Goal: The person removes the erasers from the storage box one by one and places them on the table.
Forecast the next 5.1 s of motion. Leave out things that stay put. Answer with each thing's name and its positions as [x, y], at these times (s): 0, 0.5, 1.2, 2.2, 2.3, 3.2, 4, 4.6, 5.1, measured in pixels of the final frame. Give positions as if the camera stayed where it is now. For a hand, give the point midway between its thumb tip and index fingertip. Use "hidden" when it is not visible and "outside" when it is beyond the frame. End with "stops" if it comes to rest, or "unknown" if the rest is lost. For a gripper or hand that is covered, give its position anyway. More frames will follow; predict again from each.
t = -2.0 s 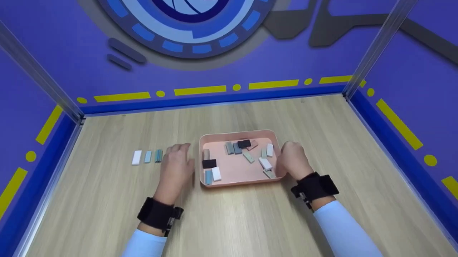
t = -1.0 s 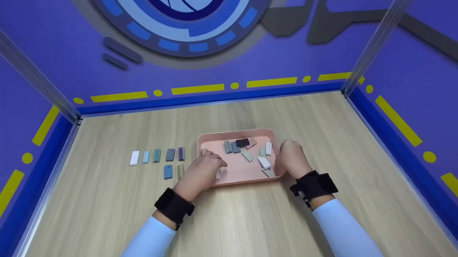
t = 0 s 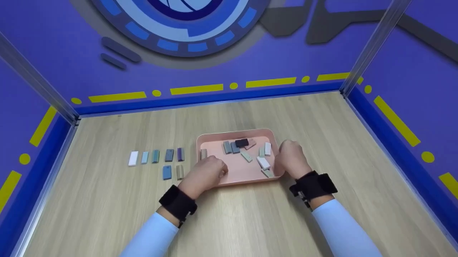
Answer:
white eraser: hidden hidden [183, 143] [155, 168] [155, 168] hidden [153, 174] stops
left hand: [226, 175] [225, 175] [188, 146] [157, 175] [157, 176] [180, 156] [216, 168] stops

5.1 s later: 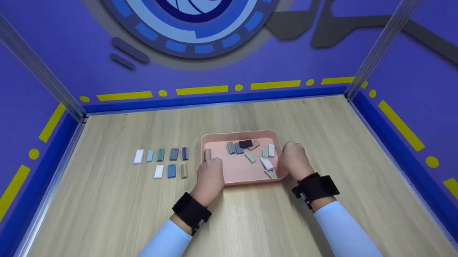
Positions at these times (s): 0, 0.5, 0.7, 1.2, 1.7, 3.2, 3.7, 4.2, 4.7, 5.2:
light blue eraser: hidden [214, 158] [193, 151] [150, 160] [150, 167] [148, 172] stops
black eraser: [211, 163] [211, 163] [211, 163] [211, 163] [211, 163] hidden [214, 153] [170, 140] [136, 158] [137, 166]
left hand: [220, 171] [218, 159] [199, 151] [154, 162] [153, 169] [219, 162] [214, 156] [174, 143] [141, 160] [142, 171]

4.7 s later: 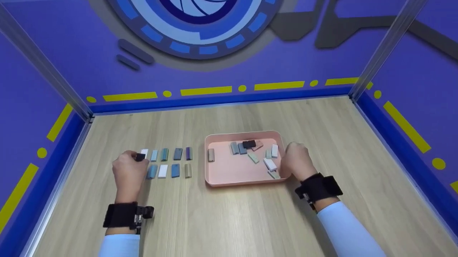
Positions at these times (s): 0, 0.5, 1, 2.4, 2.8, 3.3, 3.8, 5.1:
black eraser: [140, 157] [141, 166] hidden [140, 171] stops
pale green eraser: [268, 153] [268, 153] [268, 153] hidden [276, 141] [304, 140] [300, 143] [301, 145]
left hand: [145, 159] [146, 171] [157, 160] [207, 165] stops
right hand: [287, 166] [286, 166] [286, 167] [270, 155] [279, 143] [305, 142] [304, 145] [271, 151]

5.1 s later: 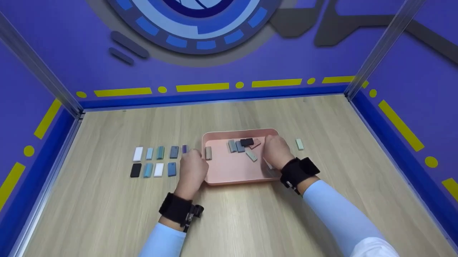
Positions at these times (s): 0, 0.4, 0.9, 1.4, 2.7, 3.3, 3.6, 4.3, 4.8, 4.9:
narrow white eraser: hidden hidden [268, 139] [302, 130] [307, 138] [310, 142] stops
white eraser: [269, 162] [269, 162] [269, 162] [269, 162] [269, 162] [266, 158] [265, 157] [267, 145] [303, 121] [310, 121]
right hand: [269, 149] [266, 148] [267, 141] [302, 132] [307, 136] [264, 150] [266, 161] [268, 148] [303, 123] [310, 122]

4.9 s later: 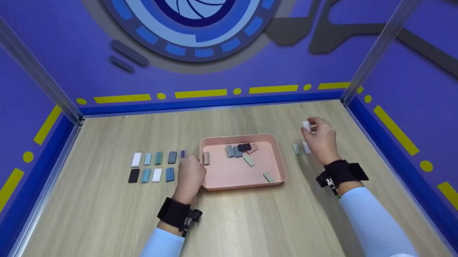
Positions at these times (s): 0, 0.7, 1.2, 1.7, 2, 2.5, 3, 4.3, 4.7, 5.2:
white eraser: [306, 126] [316, 143] [315, 144] [317, 148] stops
pale green eraser: [268, 177] [268, 177] [268, 177] [268, 177] hidden hidden hidden [325, 141] [324, 145] [325, 147]
right hand: [306, 127] [317, 144] [318, 143] [283, 136] [259, 154] [261, 173] [267, 177] [326, 143] [326, 147] [317, 135]

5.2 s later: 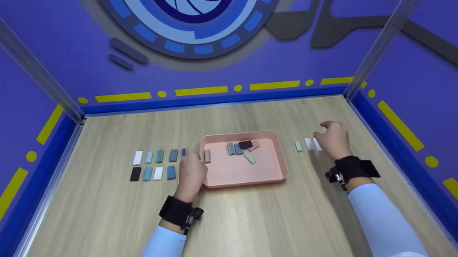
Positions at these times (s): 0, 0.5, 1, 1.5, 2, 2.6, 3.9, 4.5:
pale green eraser: [250, 158] [250, 158] [248, 158] [247, 158] [260, 141] [316, 118] [334, 141] [336, 145]
right hand: [319, 131] [256, 140] [249, 161] [249, 161] [260, 144] [315, 119] [337, 143] [272, 132]

